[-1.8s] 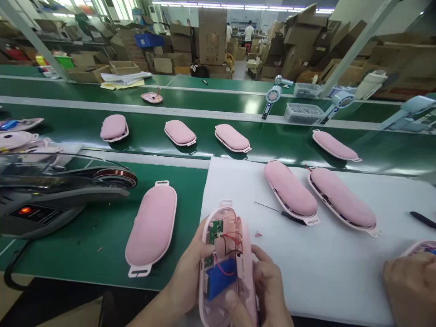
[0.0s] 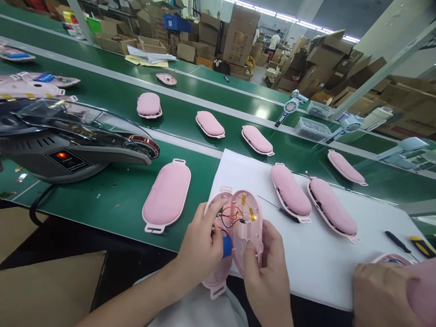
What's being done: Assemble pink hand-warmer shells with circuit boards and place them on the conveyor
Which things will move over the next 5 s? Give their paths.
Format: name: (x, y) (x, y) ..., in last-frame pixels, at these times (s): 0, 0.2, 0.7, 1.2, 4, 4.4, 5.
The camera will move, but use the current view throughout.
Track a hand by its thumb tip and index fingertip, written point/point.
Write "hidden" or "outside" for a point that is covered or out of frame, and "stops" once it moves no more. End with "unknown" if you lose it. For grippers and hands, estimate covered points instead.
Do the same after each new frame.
pink hand-warmer shell: (232, 238) (235, 240) (223, 254) (230, 252) (222, 258) (220, 267) (234, 210)
left hand: (215, 226)/(227, 203) (223, 223)/(235, 220) (216, 226)/(228, 210) (233, 231)/(227, 193) (235, 192)/(250, 220) (239, 195)/(239, 219) (218, 206)/(229, 200)
right hand: (251, 239)/(255, 219) (258, 243)/(260, 225) (233, 259)/(239, 231) (244, 249)/(240, 222) (261, 210)/(232, 228) (244, 198)/(236, 232) (237, 208)/(238, 199)

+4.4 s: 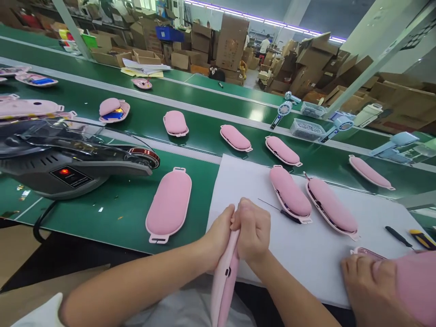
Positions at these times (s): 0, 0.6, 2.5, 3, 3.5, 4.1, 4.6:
pink hand-warmer shell: (226, 272) (236, 214) (230, 147) (235, 137) stops
pink hand-warmer shell: (236, 138) (236, 138) (236, 138) (251, 123) (228, 186) (240, 209) (239, 220)
left hand: (240, 200)/(242, 224) (220, 212)/(231, 205) (197, 185)/(199, 175) unknown
right hand: (245, 204)/(240, 237) (239, 213)/(239, 204) (235, 142)/(239, 144) (252, 136)/(255, 134) (219, 228)/(232, 191) (245, 226)/(239, 213) (231, 224)/(222, 229)

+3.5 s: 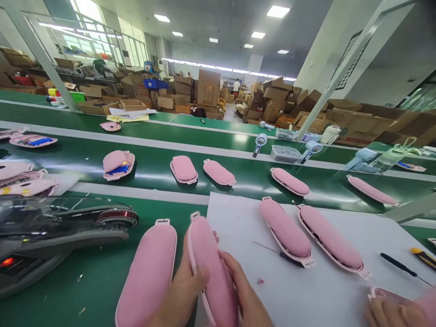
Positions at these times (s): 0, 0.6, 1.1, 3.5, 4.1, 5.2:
pink hand-warmer shell: (212, 271) (232, 294) (233, 308) (242, 326) outside outside
left hand: (205, 264)/(201, 225) (208, 249)/(221, 247) (211, 255)/(216, 251) (222, 264)/(232, 245) (220, 267)/(231, 245) (225, 275)/(231, 251)
right hand: (214, 309)/(224, 247) (245, 295)/(236, 278) (228, 298)/(218, 310) (231, 266)/(229, 273) (236, 284)/(234, 295) (235, 282)/(241, 296)

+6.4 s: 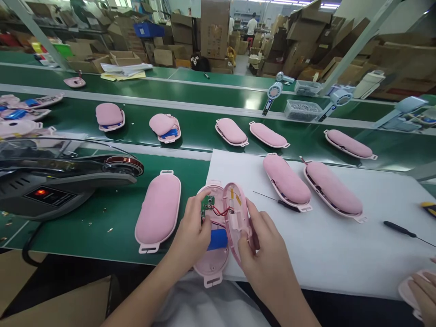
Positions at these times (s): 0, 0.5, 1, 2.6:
left hand: (206, 213)/(211, 192) (205, 217)/(211, 192) (215, 213)/(222, 213) (210, 200)/(219, 180)
right hand: (248, 228)/(244, 196) (222, 241)/(224, 197) (230, 221)/(232, 195) (231, 225)/(229, 202)

